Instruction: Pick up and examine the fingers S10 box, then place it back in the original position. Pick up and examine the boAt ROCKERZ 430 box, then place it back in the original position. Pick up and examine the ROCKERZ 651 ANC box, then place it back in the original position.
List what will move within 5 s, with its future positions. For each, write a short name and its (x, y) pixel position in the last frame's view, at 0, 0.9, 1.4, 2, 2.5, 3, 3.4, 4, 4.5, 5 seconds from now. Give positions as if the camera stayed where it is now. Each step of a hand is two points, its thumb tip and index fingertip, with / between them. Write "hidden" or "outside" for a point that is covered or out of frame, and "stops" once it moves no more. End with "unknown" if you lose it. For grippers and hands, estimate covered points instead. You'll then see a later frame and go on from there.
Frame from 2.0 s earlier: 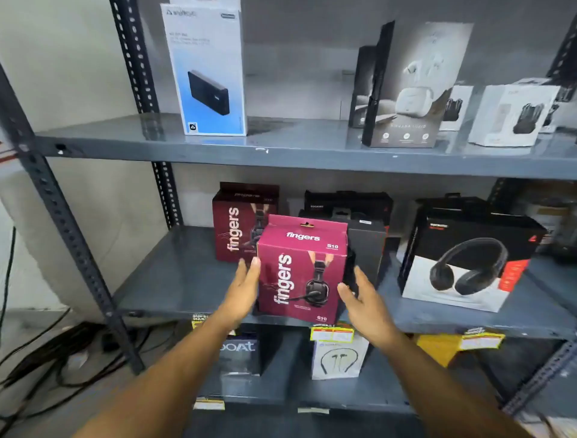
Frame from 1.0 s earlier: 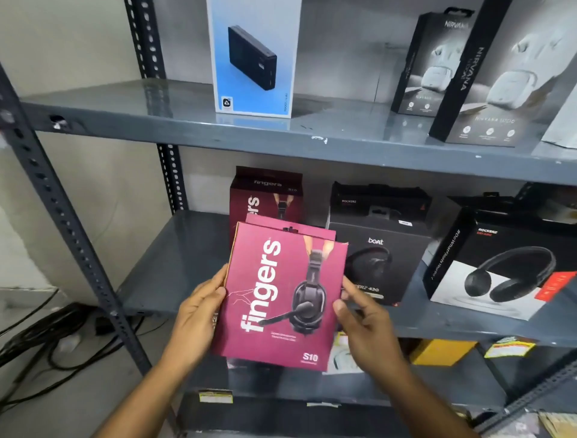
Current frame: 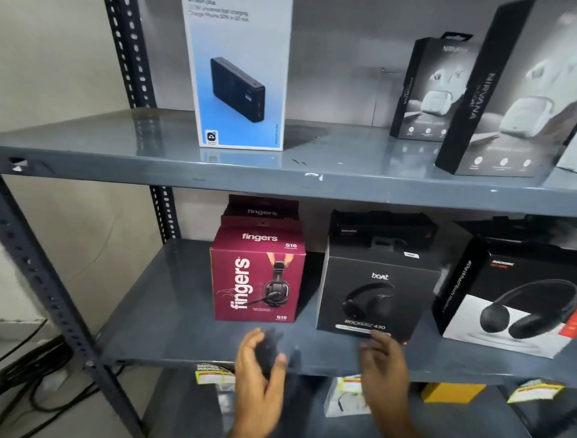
dark gray boAt ROCKERZ 430 box: (375, 293) (388, 340) (310, 343) (276, 314) (259, 316) stops
black, white and red ROCKERZ 651 ANC box: (514, 298) (514, 298) (514, 298) (514, 298) (514, 298) (533, 300) (551, 320) (532, 332) (426, 294) (405, 285)
left hand: (282, 353)/(269, 332) (342, 360)/(338, 325) (248, 392)/(240, 341) (226, 362)/(221, 304) outside/(338, 430) (482, 294)/(445, 278) (490, 326)/(488, 298) (441, 321)/(436, 290) (374, 320)/(353, 275) (361, 315)/(329, 278)
right hand: (362, 350)/(368, 334) (445, 324)/(437, 300) (370, 345)/(374, 306) (317, 330)/(333, 299) (428, 335)/(442, 315) (572, 322)/outside outside (571, 318)/outside (457, 313)/(459, 273) (435, 314)/(436, 276)

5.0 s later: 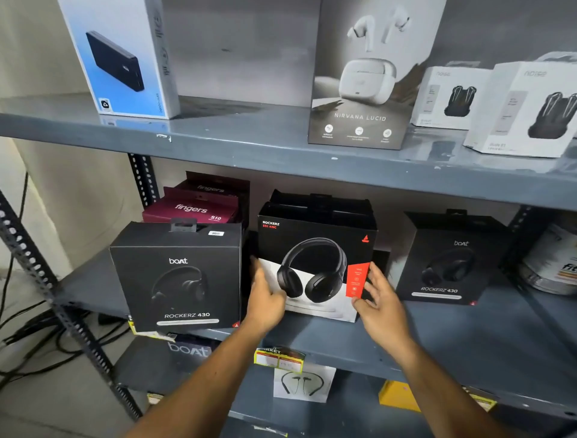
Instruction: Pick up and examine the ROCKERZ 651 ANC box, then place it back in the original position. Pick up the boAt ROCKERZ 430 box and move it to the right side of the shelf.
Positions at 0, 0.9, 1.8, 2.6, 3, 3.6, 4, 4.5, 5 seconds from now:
dark gray boAt ROCKERZ 430 box: (180, 278) (192, 277) (329, 322) (468, 303) (468, 302) (463, 302) (463, 297) (464, 298) (459, 299)
left hand: (280, 292)/(256, 254) (135, 291)/(141, 273) (267, 325)/(266, 291) (431, 333)/(412, 287) (456, 328)/(396, 277) (441, 305)/(411, 281) (446, 305)/(410, 279) (443, 281)/(415, 266) (444, 297)/(407, 281)
right hand: (355, 301)/(365, 264) (225, 300)/(238, 268) (394, 313)/(388, 287) (529, 310)/(522, 298) (566, 286)/(524, 277) (572, 278)/(516, 267) (546, 283)/(503, 273) (544, 275)/(508, 273) (537, 301)/(504, 290)

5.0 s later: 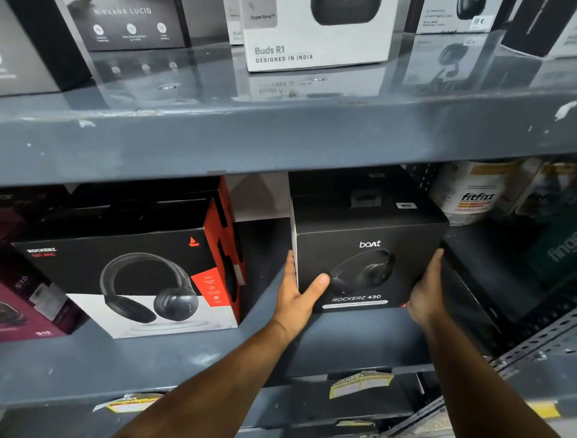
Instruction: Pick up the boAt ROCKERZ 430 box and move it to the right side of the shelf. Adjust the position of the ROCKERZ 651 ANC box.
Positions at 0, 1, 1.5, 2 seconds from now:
black, white and red ROCKERZ 651 ANC box: (135, 275) (146, 278) (175, 275) (100, 283)
left hand: (328, 275)/(301, 256) (102, 306)/(106, 275) (143, 295)/(145, 282) outside
right hand: (432, 249)/(403, 241) (235, 260)/(230, 256) (262, 274)/(245, 288) (8, 365)/(25, 321)

